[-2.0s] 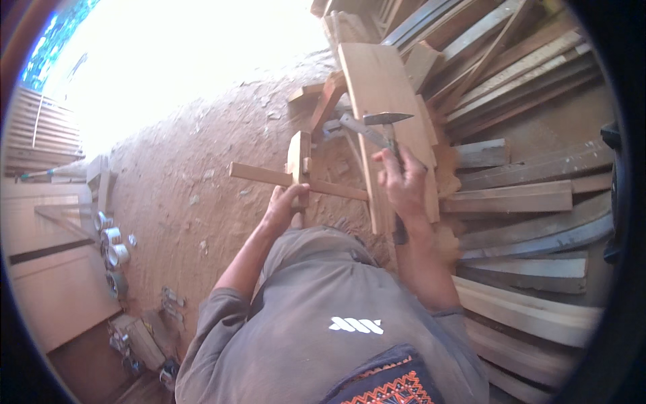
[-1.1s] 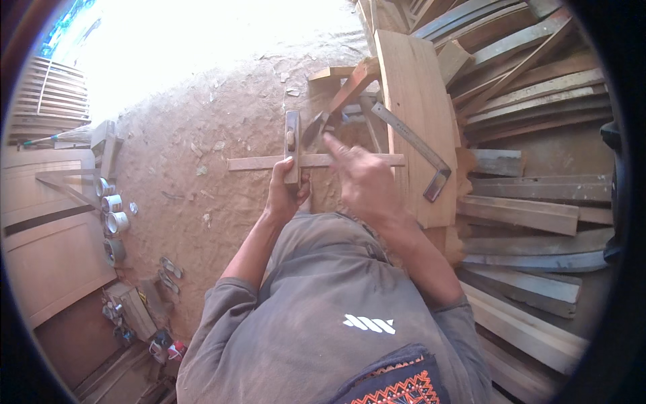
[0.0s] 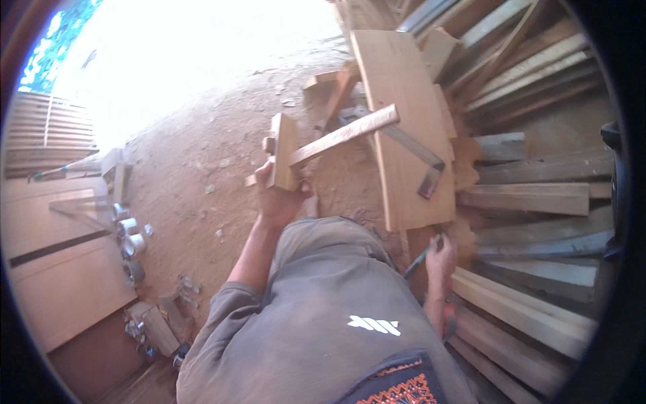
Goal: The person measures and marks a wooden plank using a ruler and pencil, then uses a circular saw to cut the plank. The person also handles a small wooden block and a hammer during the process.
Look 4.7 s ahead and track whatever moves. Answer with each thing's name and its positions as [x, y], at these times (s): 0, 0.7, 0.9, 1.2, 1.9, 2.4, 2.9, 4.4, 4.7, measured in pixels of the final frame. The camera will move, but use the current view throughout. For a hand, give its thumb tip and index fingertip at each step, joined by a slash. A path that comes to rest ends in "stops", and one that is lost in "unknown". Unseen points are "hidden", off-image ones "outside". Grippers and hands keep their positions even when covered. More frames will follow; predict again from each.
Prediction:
wooden marking gauge: [288, 158] [275, 183] [275, 183] [282, 181] [278, 189] [279, 190] [278, 193] [270, 211] [269, 214]
steel try square ruler: [414, 147] [413, 145] [422, 143] [394, 159] [354, 181] [354, 184] [352, 187] [334, 196] [332, 198]
left hand: [265, 163]/[298, 158] [263, 187]/[284, 188] [267, 188]/[285, 192] [270, 184]/[290, 191] [266, 193]/[287, 202] [266, 193]/[287, 197] [265, 191]/[285, 199] [262, 209]/[280, 214] [260, 211]/[279, 213]
right hand: [434, 242]/[444, 237] [425, 175]/[440, 171] [441, 173]/[440, 174] [429, 163]/[429, 170] [388, 170]/[390, 178] [386, 174]/[389, 182] [383, 177]/[386, 185] [368, 182]/[373, 188] [365, 182]/[370, 189]

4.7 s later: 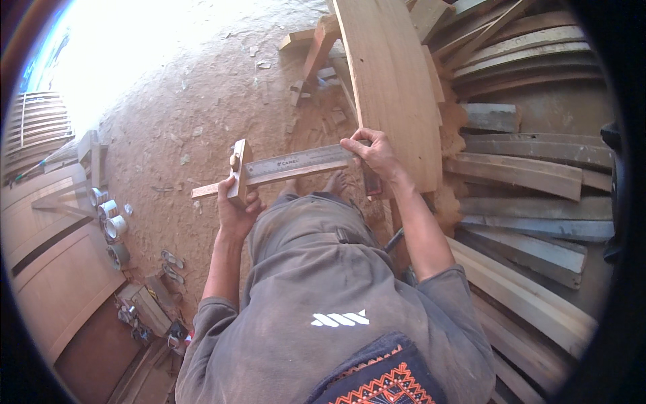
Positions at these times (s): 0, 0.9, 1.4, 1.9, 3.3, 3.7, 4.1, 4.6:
wooden marking gauge: [240, 180] [241, 169] [248, 135] [234, 177] [160, 186] [238, 115] [376, 104] [469, 155]
hammer with green and black handle: [396, 238] [396, 238] [396, 238] [396, 238] [254, 149] [222, 115] stops
steel try square ruler: [306, 161] [317, 138] [451, 313] [405, 318] hidden hidden hidden hidden
left hand: [230, 177]/[251, 179] [227, 167]/[246, 169] [239, 124]/[253, 117] [226, 167]/[234, 174] [170, 194]/[166, 190] [244, 141]/[224, 119] [358, 130]/[360, 103] [381, 84]/[373, 55]
right hand: [343, 142]/[349, 149] [359, 137]/[358, 144] [441, 318]/[443, 315] [405, 321]/[403, 321] [228, 178]/[236, 157] [226, 160]/[245, 138] [351, 143]/[378, 122] [467, 168]/[473, 163]

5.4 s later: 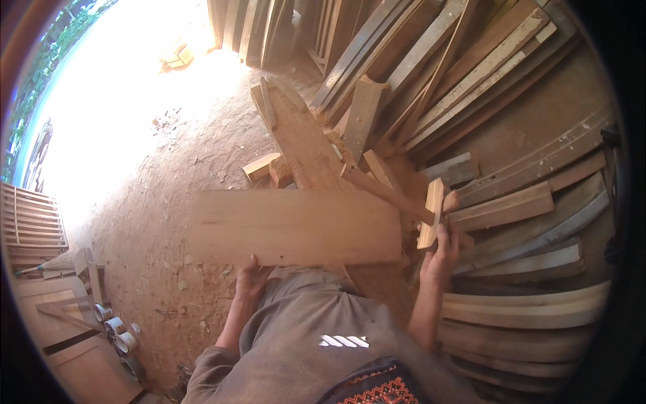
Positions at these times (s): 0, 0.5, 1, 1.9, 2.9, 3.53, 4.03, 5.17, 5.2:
wooden marking gauge: [428, 215] [437, 218] [459, 225] [450, 243] [438, 263] [241, 213] [209, 158] [226, 226] [227, 229]
wide wooden plank: [298, 228] [318, 173] [332, 194] [331, 218] [333, 206] [298, 174] stops
left hand: [255, 252]/[260, 249] [288, 223]/[277, 213] [302, 229]/[300, 243] [308, 239]/[305, 255] [300, 200]/[305, 210] [157, 224]/[176, 215] [141, 182]/[140, 178] [235, 68]/[249, 65] [244, 70]/[258, 68]
right hand: [443, 228]/[446, 216] [454, 231]/[454, 217] [473, 248]/[463, 231] [465, 264]/[457, 250] [449, 288]/[450, 270] [253, 225]/[277, 193] [212, 160]/[240, 136] [221, 235]/[236, 239] [218, 236]/[231, 241]

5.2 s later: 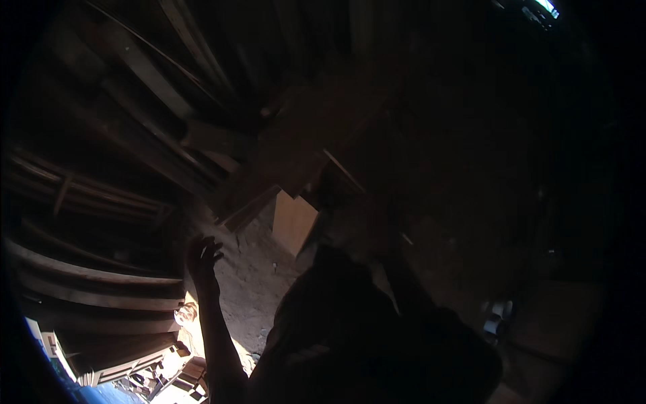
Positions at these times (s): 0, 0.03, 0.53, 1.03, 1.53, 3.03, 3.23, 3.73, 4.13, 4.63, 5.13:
wooden marking gauge: [376, 207] [377, 205] [345, 194] [323, 199] [319, 203] [359, 153] [357, 152] [385, 123] [376, 128] [386, 110] [404, 95]
wide wooden plank: [318, 131] [318, 131] [322, 118] [331, 128] [333, 131] [344, 138] stops
left hand: [212, 253]/[202, 242] [213, 241]/[205, 229] [254, 178]/[239, 157] [272, 179]/[259, 158] [272, 183]/[263, 161] [296, 168]/[274, 141] [296, 168]/[273, 143] [292, 170]/[270, 143] [332, 132]/[308, 109] [331, 137]/[308, 114] [328, 138]/[304, 111]
right hand: [386, 206]/[383, 193] [388, 209]/[385, 198] [335, 194]/[349, 188] [310, 195]/[338, 200] [315, 188]/[338, 192] [351, 145]/[375, 148] [349, 144]/[373, 147] [376, 120]/[393, 126] [366, 120]/[387, 124] [380, 100]/[401, 97] [395, 92]/[410, 98]

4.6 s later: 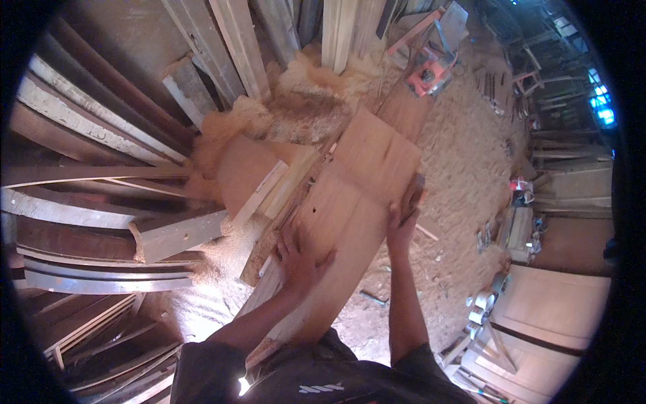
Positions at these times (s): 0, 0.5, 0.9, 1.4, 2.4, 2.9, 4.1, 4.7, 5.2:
wooden marking gauge: [402, 205] [416, 162] [404, 183] [426, 166] [419, 182] [380, 258] [329, 331] [332, 328] [382, 252]
wide wooden plank: [338, 222] [338, 222] [338, 222] [338, 222] [338, 222] [338, 222] [338, 235] [338, 237] [346, 231]
left hand: [335, 254]/[297, 223] [329, 255]/[292, 222] [325, 253]/[289, 220] [335, 265]/[302, 230] [337, 262]/[305, 228] [284, 266]/[265, 239] [236, 283]/[248, 269] [242, 289]/[247, 271] [319, 272]/[284, 243]
right hand: [395, 193]/[419, 180] [407, 161]/[421, 161] [395, 180]/[412, 180] [416, 170]/[432, 168] [410, 182]/[425, 183] [370, 256]/[390, 250] [321, 331]/[346, 323] [324, 323]/[347, 317] [371, 250]/[391, 245]

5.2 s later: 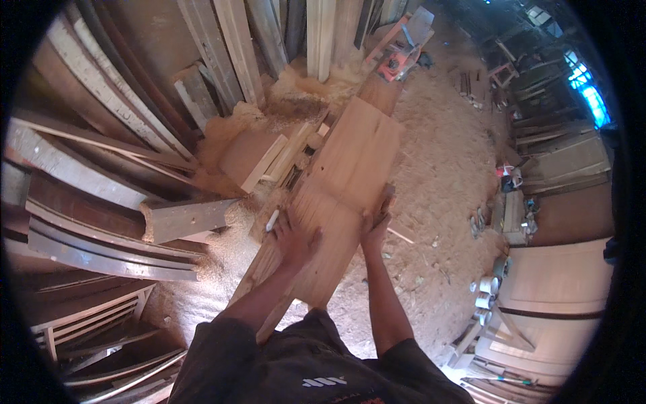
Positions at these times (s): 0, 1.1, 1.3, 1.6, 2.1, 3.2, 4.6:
wooden marking gauge: [376, 212] [337, 209] [331, 186] [339, 139] hidden hidden hidden
wide wooden plank: [340, 197] [305, 167] [306, 163] [308, 164] [311, 181] [548, 352] hidden
left hand: [320, 231]/[287, 205] [290, 248]/[243, 222] [295, 250]/[250, 219] [300, 248]/[254, 218] [289, 243]/[251, 217] unknown
right hand: [365, 210]/[383, 207] [341, 209]/[331, 213] [336, 180]/[326, 186] [324, 143]/[327, 142] [355, 315]/[358, 320] unknown

